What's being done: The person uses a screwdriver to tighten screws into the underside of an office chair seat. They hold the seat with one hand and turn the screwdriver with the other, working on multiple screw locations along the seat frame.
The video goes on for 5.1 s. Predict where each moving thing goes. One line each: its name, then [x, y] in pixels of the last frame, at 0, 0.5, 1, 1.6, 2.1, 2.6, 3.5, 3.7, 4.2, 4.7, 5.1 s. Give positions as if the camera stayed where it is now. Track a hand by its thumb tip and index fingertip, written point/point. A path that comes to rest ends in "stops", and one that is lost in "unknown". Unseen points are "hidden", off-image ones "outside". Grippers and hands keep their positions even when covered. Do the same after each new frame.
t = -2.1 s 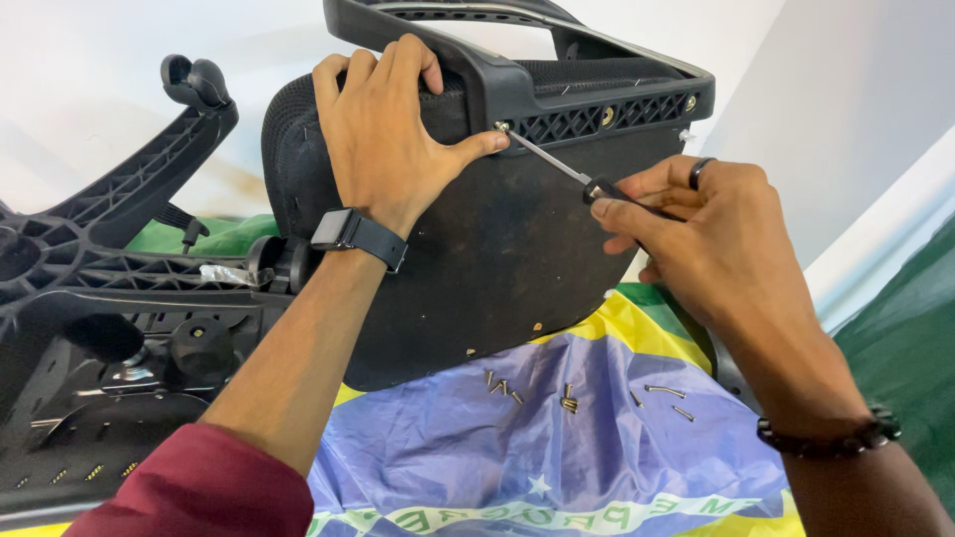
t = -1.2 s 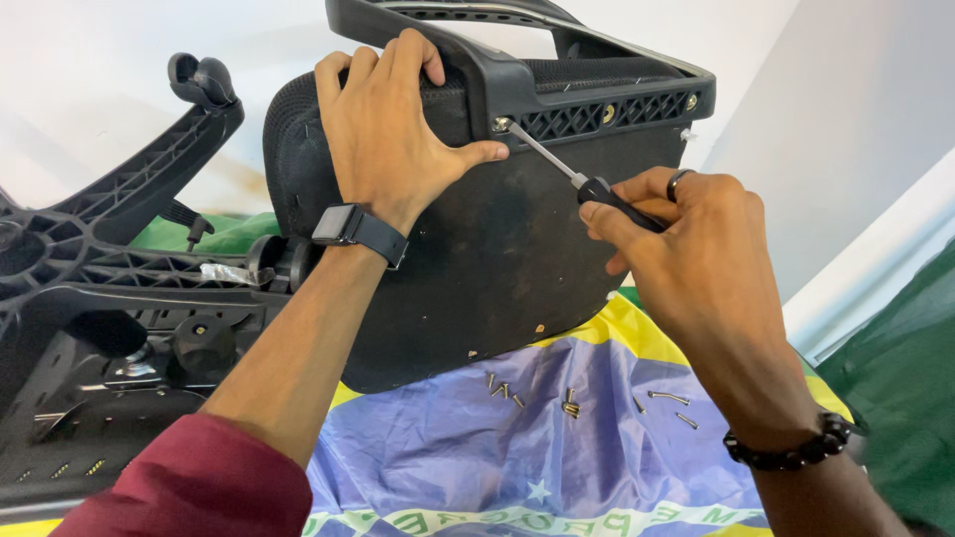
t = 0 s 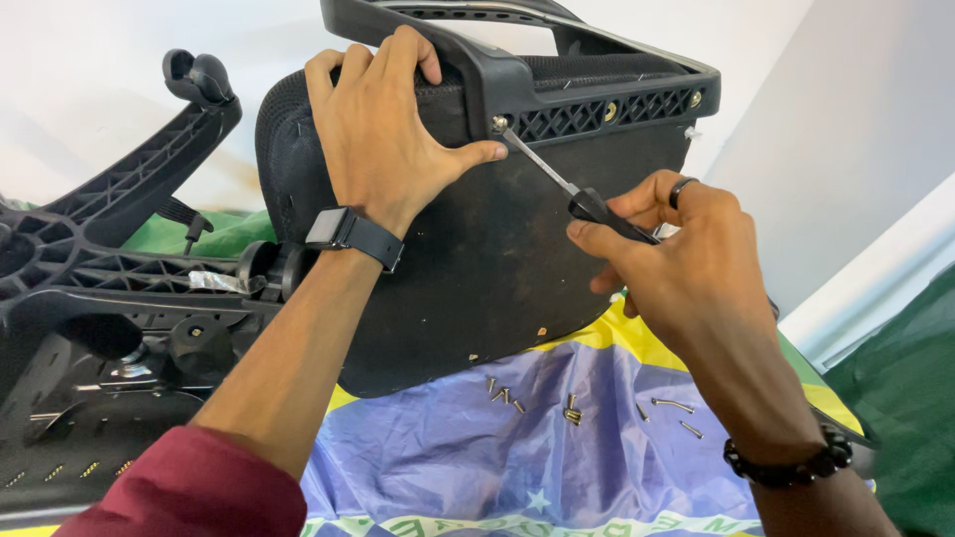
black-handled screwdriver: [585, 201] [594, 195] [596, 192] [597, 195] [597, 197] [598, 193] [600, 191] [599, 190] [601, 190] [595, 196] [583, 194]
left hand: [496, 155]/[427, 79] [500, 158]/[431, 82] [498, 159]/[435, 83] [500, 158]/[431, 84] [500, 156]/[432, 85] [501, 158]/[433, 82] [500, 159]/[432, 81] [500, 160]/[432, 80] [500, 156]/[430, 88] [496, 153]/[429, 87] [477, 157]/[405, 59]
right hand: [576, 225]/[606, 231] [591, 215]/[628, 209] [607, 186]/[614, 244] [603, 212]/[616, 209] [601, 213]/[613, 212] [603, 209]/[614, 206] [602, 214]/[625, 198] [604, 213]/[624, 195] [602, 213]/[620, 192] [608, 185]/[598, 214] [581, 216]/[594, 220]

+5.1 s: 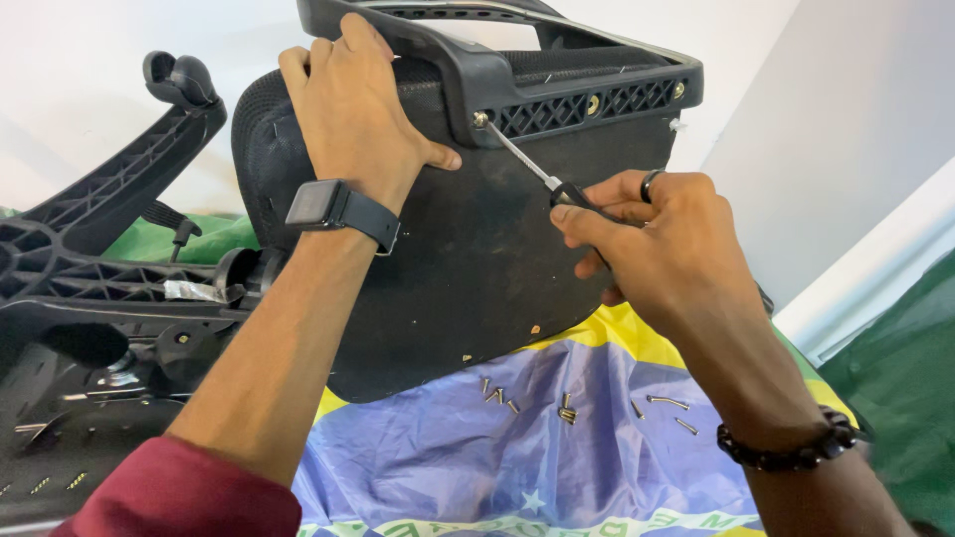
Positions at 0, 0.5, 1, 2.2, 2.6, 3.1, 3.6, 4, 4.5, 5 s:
black-handled screwdriver: [567, 195] [559, 184] [579, 216] [579, 218] [577, 234] [601, 234] [615, 228] [626, 236] [633, 253] [650, 267]
silver armrest screw: [482, 118] [475, 112] [494, 124] [487, 128] [496, 145] [520, 163] [527, 149] [535, 159] [535, 166] [558, 181]
left hand: [462, 158]/[385, 59] [418, 184]/[368, 76] [425, 187]/[382, 75] [414, 192]/[366, 118] [418, 211]/[386, 115] [412, 212]/[370, 123] [419, 217]/[385, 112] [460, 218]/[380, 132] [470, 221]/[398, 119] [476, 222]/[402, 121]
right hand: [565, 218]/[579, 222] [556, 202]/[572, 202] [590, 214]/[574, 235] [584, 228]/[586, 261] [593, 221]/[563, 252] [597, 242]/[607, 262] [636, 215]/[619, 243] [629, 236]/[638, 277] [656, 240]/[644, 267] [653, 275]/[663, 295]

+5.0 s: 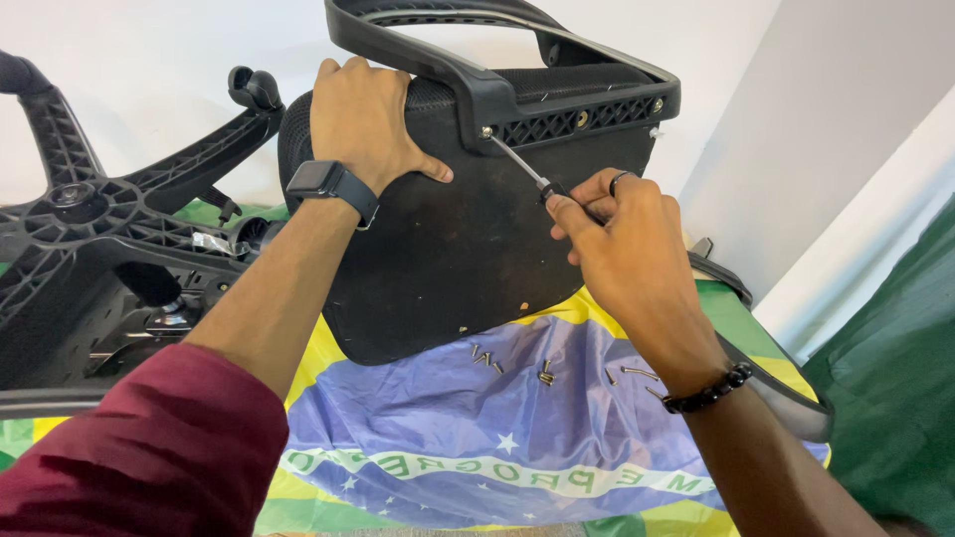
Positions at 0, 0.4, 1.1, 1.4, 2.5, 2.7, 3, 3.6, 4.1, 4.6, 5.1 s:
black-handled screwdriver: [555, 195] [548, 201] [546, 199] [541, 202] [543, 191] [545, 194] [535, 197] [553, 188] [554, 187] [549, 189] [549, 178]
left hand: [449, 184]/[393, 104] [453, 175]/[394, 97] [453, 171]/[392, 99] [450, 170]/[390, 93] [451, 168]/[393, 85] [451, 169]/[389, 94] [452, 169]/[393, 96] [475, 162]/[404, 88] [484, 150]/[406, 89] [484, 151]/[401, 98] [479, 146]/[404, 89]
right hand: [554, 199]/[568, 220] [561, 189]/[559, 210] [553, 196]/[541, 225] [562, 195]/[544, 216] [549, 193]/[544, 203] [538, 197]/[539, 213] [542, 181]/[517, 208] [554, 198]/[553, 207] [555, 196]/[556, 202] [554, 189]/[548, 211] [553, 186]/[555, 200]

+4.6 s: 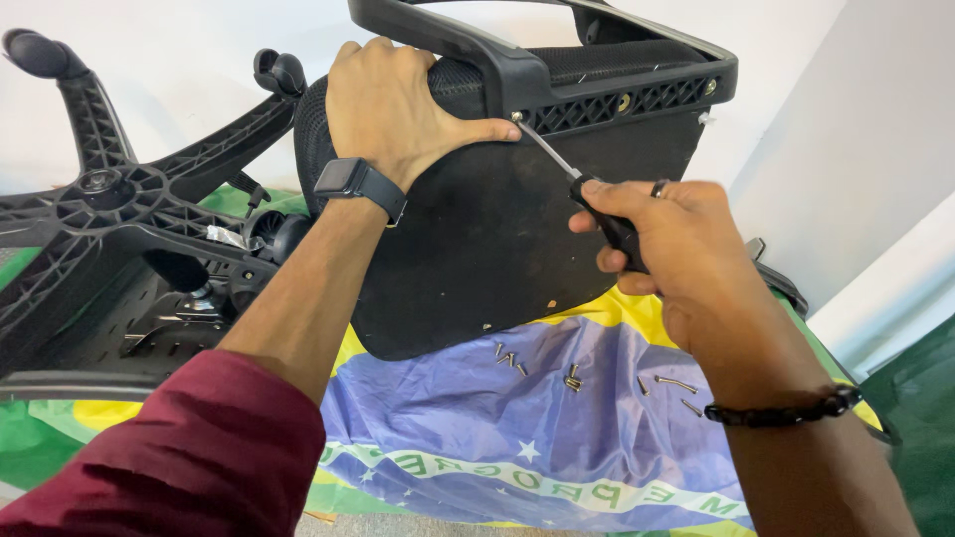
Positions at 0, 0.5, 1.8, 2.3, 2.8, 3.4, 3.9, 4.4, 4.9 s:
black-handled screwdriver: [589, 189] [589, 178] [576, 191] [589, 180] [578, 188] [577, 188] [572, 178] [571, 195] [560, 192]
right hand: [595, 190]/[586, 215] [594, 187]/[596, 202] [598, 181]/[558, 204] [599, 197]/[599, 201] [600, 192]/[589, 209] [599, 178]/[579, 204] [576, 199]/[575, 230] [581, 197]/[577, 217] [579, 182]/[547, 206]

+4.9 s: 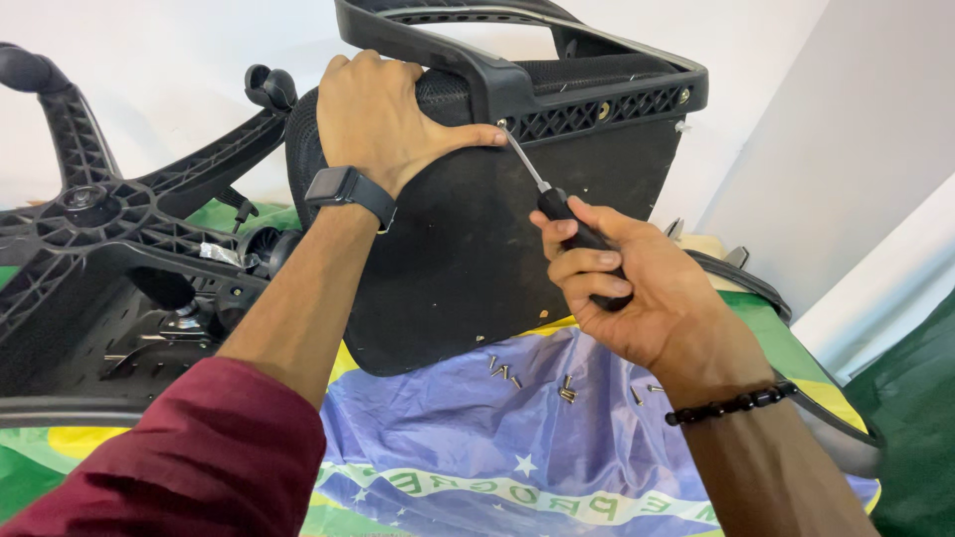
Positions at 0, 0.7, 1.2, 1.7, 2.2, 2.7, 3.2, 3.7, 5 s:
right hand: [576, 196]/[545, 219] [563, 198]/[554, 223] [577, 206]/[573, 215] [577, 198]/[566, 214] [578, 196]/[569, 217] [583, 190]/[564, 217] [560, 196]/[554, 226] [565, 203]/[571, 206] [572, 205]/[564, 209]

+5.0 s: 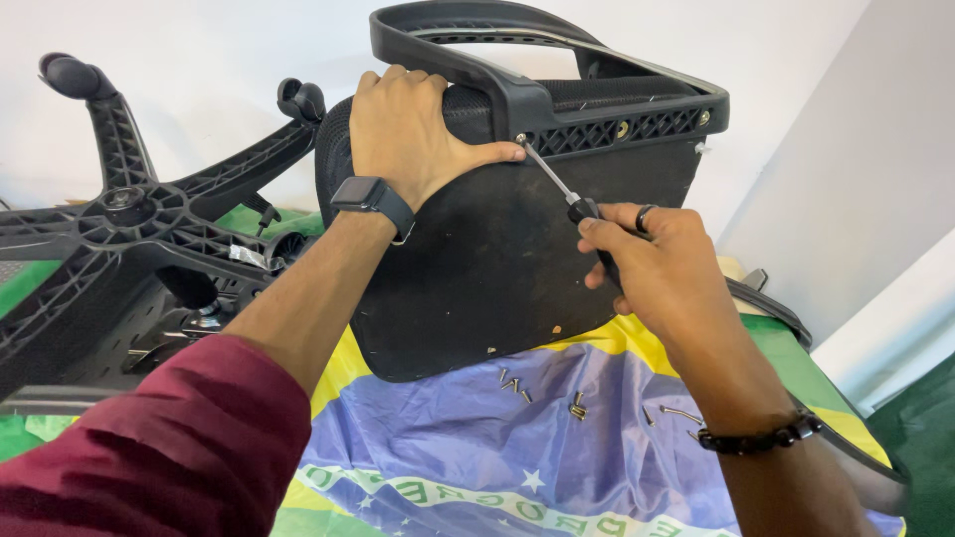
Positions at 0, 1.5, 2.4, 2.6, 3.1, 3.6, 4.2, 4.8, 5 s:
right hand: [590, 223]/[582, 226] [609, 217]/[595, 224] [598, 220]/[591, 237] [589, 221]/[590, 235] [603, 207]/[575, 233] [599, 210]/[587, 232] [603, 201]/[581, 222] [596, 211]/[598, 220] [607, 200]/[592, 220]

